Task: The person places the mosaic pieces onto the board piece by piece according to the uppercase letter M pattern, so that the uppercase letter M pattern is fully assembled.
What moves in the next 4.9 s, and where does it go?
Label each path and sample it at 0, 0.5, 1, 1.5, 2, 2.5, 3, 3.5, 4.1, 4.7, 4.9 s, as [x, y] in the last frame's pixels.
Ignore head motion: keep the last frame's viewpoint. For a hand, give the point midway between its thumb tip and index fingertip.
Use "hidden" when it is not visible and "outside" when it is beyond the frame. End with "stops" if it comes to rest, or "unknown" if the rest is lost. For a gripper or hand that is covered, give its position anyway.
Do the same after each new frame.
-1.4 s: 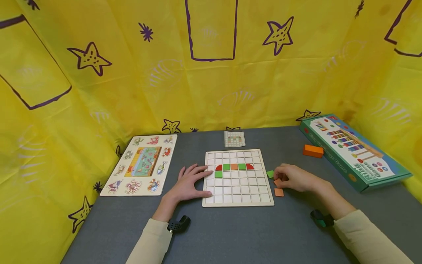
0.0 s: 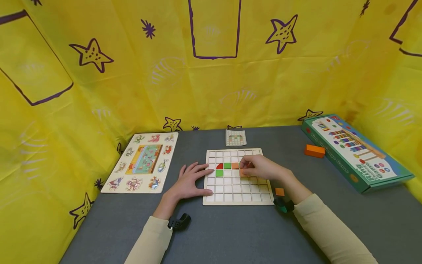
orange square mosaic tile: [243, 174] [226, 177] [219, 179] stops
green square mosaic tile: hidden [280, 171] [280, 171] [280, 171] [280, 171] [280, 171] [280, 171] [280, 171] [280, 171] [275, 171] [267, 170]
right hand: [239, 173] [222, 174] [215, 178] [217, 179] [228, 173] [248, 169] [263, 169] [272, 172] [277, 174] [271, 171] [265, 170]

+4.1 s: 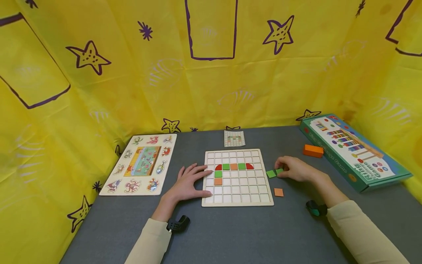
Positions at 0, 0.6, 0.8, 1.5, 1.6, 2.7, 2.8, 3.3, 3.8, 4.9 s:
green square mosaic tile: [279, 172] [273, 171] [266, 170] [240, 171] [239, 171] [234, 174] stops
right hand: [275, 174] [270, 172] [264, 170] [237, 169] [236, 170] [235, 170] [237, 169] [254, 167] [266, 172] [270, 176]

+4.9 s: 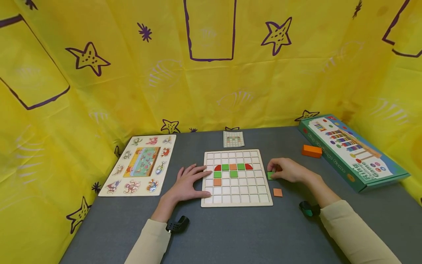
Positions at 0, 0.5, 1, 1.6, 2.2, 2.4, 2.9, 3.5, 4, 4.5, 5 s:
green square mosaic tile: [270, 175] [268, 173] [261, 172] [251, 172] stops
right hand: [269, 176] [266, 172] [259, 170] [249, 170] [249, 172] [250, 171] [255, 173] [267, 182] [271, 192] [272, 192] [273, 188]

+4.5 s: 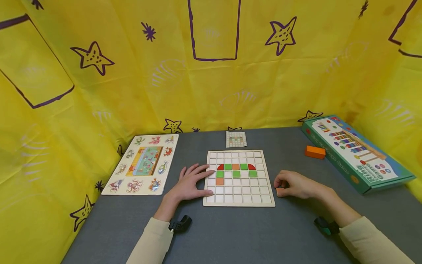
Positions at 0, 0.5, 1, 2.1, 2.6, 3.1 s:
orange square mosaic tile: [280, 191] [279, 186] [275, 180] [253, 178] stops
right hand: [274, 193] [275, 188] [272, 178] [249, 177] stops

